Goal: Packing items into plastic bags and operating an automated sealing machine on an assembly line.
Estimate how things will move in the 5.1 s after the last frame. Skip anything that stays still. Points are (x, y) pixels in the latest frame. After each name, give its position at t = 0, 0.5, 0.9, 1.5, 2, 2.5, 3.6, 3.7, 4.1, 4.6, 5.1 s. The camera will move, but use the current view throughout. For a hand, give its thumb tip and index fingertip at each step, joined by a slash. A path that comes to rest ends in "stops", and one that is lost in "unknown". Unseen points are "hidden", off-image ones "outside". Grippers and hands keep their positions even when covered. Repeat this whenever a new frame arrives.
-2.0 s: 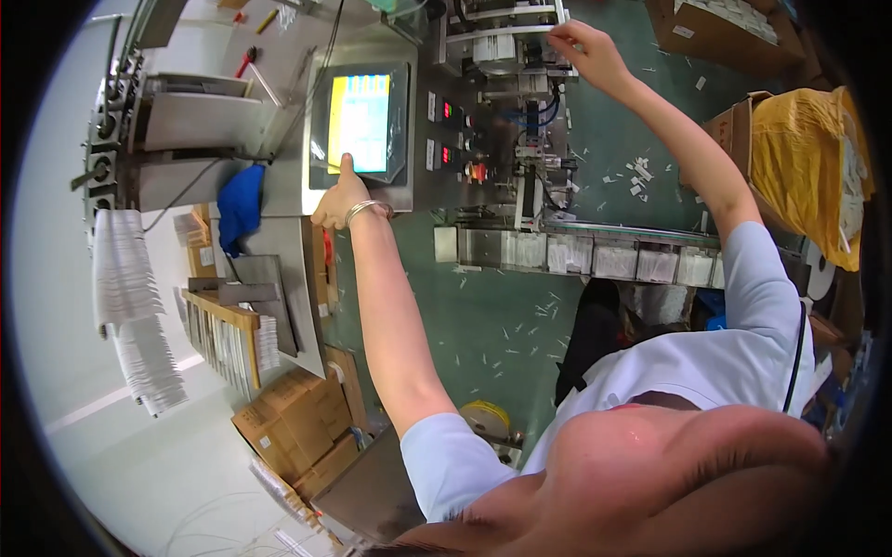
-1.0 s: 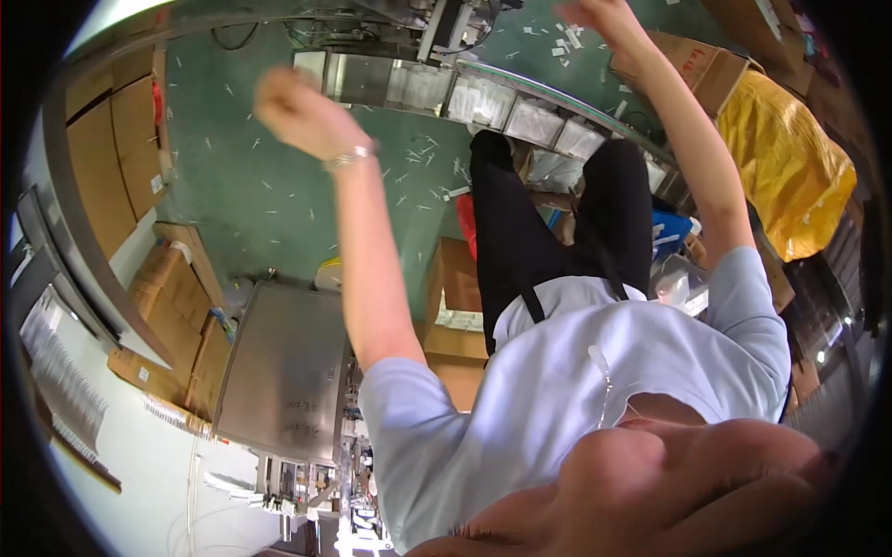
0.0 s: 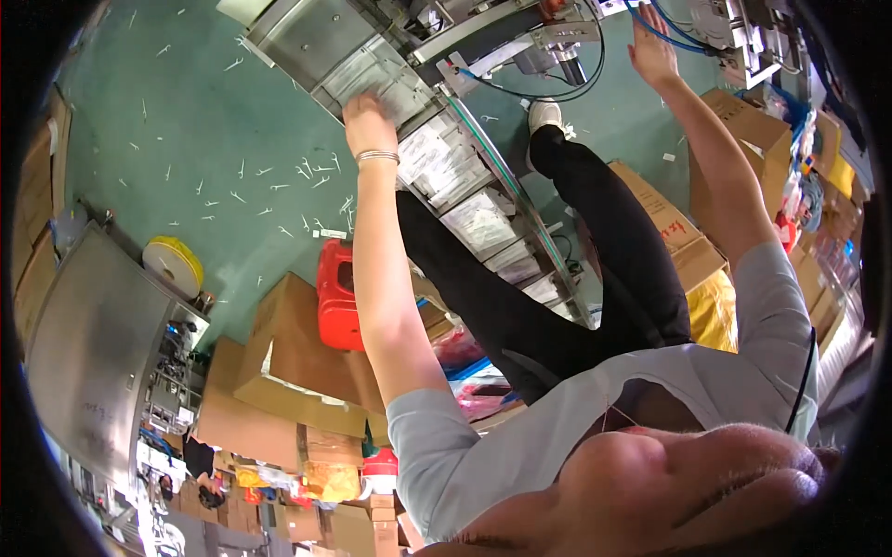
small white packet: hidden (369, 125) (383, 125) (400, 125) (546, 158) hidden hidden hidden hidden hidden hidden
left hand: (379, 101)/(375, 96) (380, 122)/(372, 113) (397, 122)/(390, 123) (403, 129)/(405, 117) (561, 142)/(557, 145) (704, 243)/(717, 210) (344, 41)/(360, 59) (341, 62)/(355, 74) (376, 63)/(395, 63) (383, 80)/(400, 72) (374, 69)/(393, 66)
right hand: (633, 38)/(637, 11) (639, 14)/outside outside outside (612, 138)/(591, 130) (720, 212)/(701, 200) (727, 312)/(750, 302) (665, 246)/(681, 217) (608, 29)/outside (629, 37)/(623, 26) (590, 233)/(604, 220)

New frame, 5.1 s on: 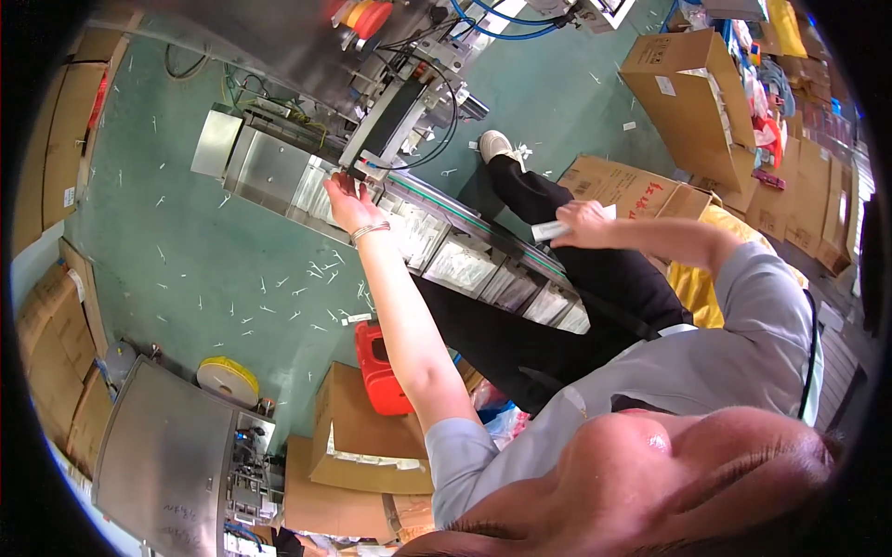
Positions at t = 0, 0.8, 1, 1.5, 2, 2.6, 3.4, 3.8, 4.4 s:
long white paper sachets: (563, 227) (554, 234) (552, 230) (440, 179) (505, 197) (782, 350) (763, 354) (761, 367) (756, 373)
white plastic floss picks: hidden hidden hidden hidden hidden hidden hidden (773, 338) (768, 357)
left hand: (324, 181)/(338, 171) (355, 175)/(361, 176) (355, 179)/(369, 181) (352, 204)/(360, 203) (368, 239)/(371, 238) (446, 275)/(444, 275) (767, 350)/(760, 349) (777, 338)/(769, 336) (776, 357)/(768, 357)
right hand: (559, 237)/(567, 220) (551, 239)/(554, 228) (553, 236)/(556, 226) (412, 137)/(423, 146) (520, 195)/(523, 187) (778, 355)/(787, 350) (759, 369)/(756, 363) (757, 384)/(752, 378) (757, 377)/(753, 371)

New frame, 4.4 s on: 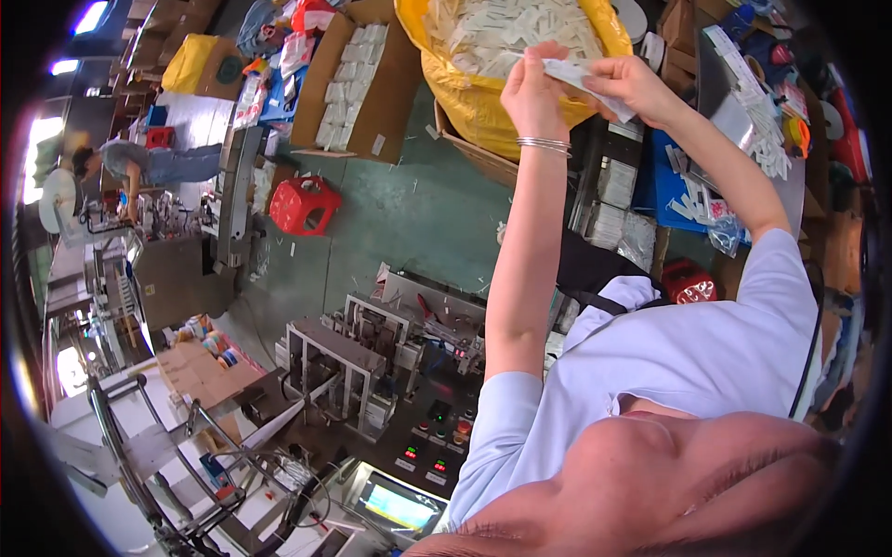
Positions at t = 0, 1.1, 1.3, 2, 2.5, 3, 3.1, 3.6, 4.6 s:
long white paper sachets: (580, 79) (576, 49) (554, 86) (565, 95) (569, 63) (560, 95) (573, 76) hidden hidden
white plastic floss picks: (546, 64) (446, 158) (487, 127) (521, 110) (536, 65) (515, 96) (474, 118) (494, 213) (637, 240)
left hand: (536, 49)/(546, 49) (454, 142)/(469, 149) (476, 131)/(494, 141) (524, 100)/(536, 108) (560, 57)/(560, 66) (500, 94)/(510, 105) (469, 111)/(479, 116) (487, 203)/(496, 193) (554, 331)/(560, 325)
right hand: (585, 75)/(581, 84) (562, 63)/(555, 64) (539, 85)/(531, 81) (540, 81)/(533, 82) (571, 50)/(564, 46) (562, 85)/(559, 82) (569, 70)/(564, 67) (525, 117)/(513, 105) (639, 239)/(635, 237)

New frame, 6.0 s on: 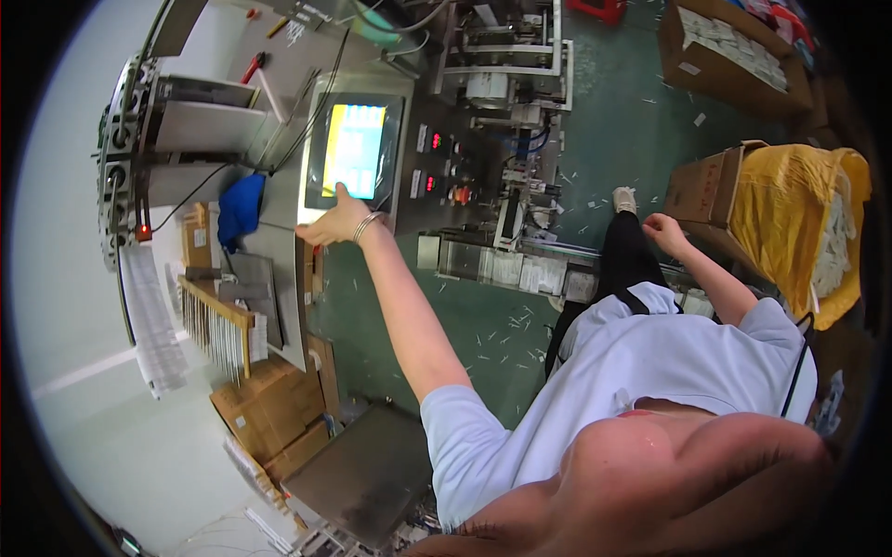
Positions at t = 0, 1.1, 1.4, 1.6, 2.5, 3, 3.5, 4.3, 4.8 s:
white paper sachet strips: hidden hidden hidden hidden hidden hidden (543, 129) (583, 214) (542, 257)
left hand: (340, 184)/(299, 229) (581, 367)/(586, 376) (532, 297)/(532, 299) (516, 278)/(517, 277) (511, 274)/(507, 276) (504, 261)/(503, 275) (500, 265)/(503, 277) (511, 278)/(508, 279) (538, 273)/(535, 268)
right hand: (647, 224)/(649, 223) (478, 118)/(475, 128) (563, 174)/(564, 171) (573, 155)/(562, 149) (546, 119)/(532, 113) (541, 115)/(531, 111) (541, 120)/(530, 113) (586, 225)/(579, 227) (544, 265)/(544, 258)

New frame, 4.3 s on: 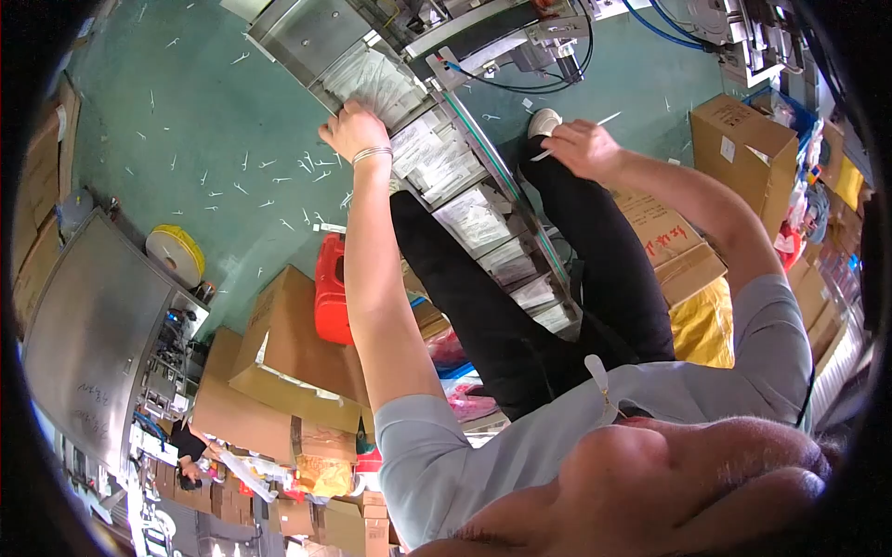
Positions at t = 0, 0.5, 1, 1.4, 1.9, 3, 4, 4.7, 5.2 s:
white paper sachet strips: (577, 136) (465, 132) (486, 135) (474, 127) (445, 145) (465, 249) (572, 300) (597, 299) (598, 273)
small white sachet: hidden hidden hidden hidden hidden hidden hidden (348, 102) (352, 136)
left hand: (366, 110)/(358, 107) (436, 150)/(436, 137) (406, 107)/(401, 104) (414, 125)/(410, 122) (389, 164)/(392, 160) (442, 255)/(437, 248) (375, 155)/(355, 155) (361, 106)/(331, 118) (368, 141)/(362, 152)
right hand: (562, 150)/(553, 143) (460, 147)/(467, 136) (489, 142)/(493, 140) (476, 135)/(478, 130) (428, 123)/(419, 125) (478, 251)/(479, 234) (575, 305)/(571, 310) (589, 294)/(600, 305) (588, 268)/(586, 279)

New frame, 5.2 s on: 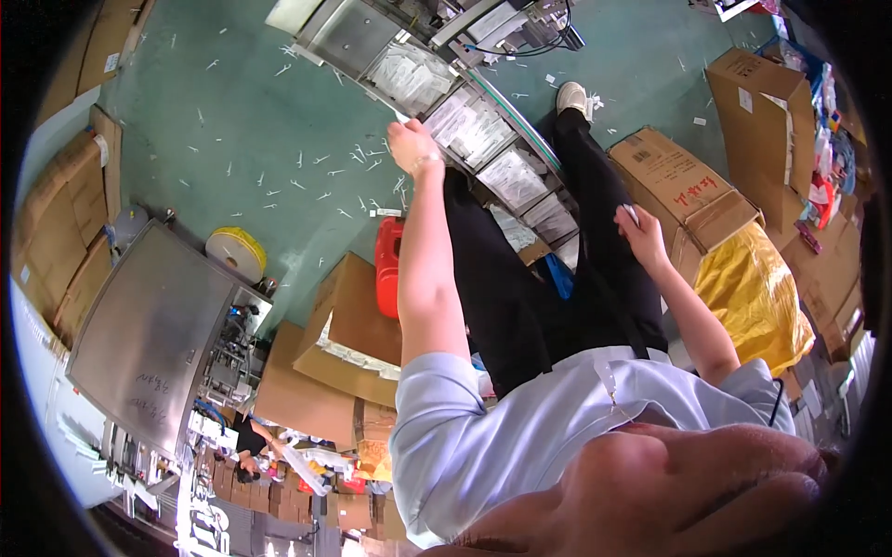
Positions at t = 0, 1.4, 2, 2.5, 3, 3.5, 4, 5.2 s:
left hand: (415, 121)/(411, 131) (763, 366)/(765, 356) (434, 130)/(417, 127) (434, 180)/(421, 174) (411, 220)/(404, 209) (384, 282)/(380, 275) (424, 281)/(411, 277) (475, 250)/(472, 250)
right hand: (619, 210)/(620, 222) (750, 387)/(750, 391) (555, 332)/(564, 329) (433, 372)/(424, 372) (348, 385)/(345, 379) (444, 386)/(445, 388) (473, 339)/(472, 341) (490, 223)/(492, 225)

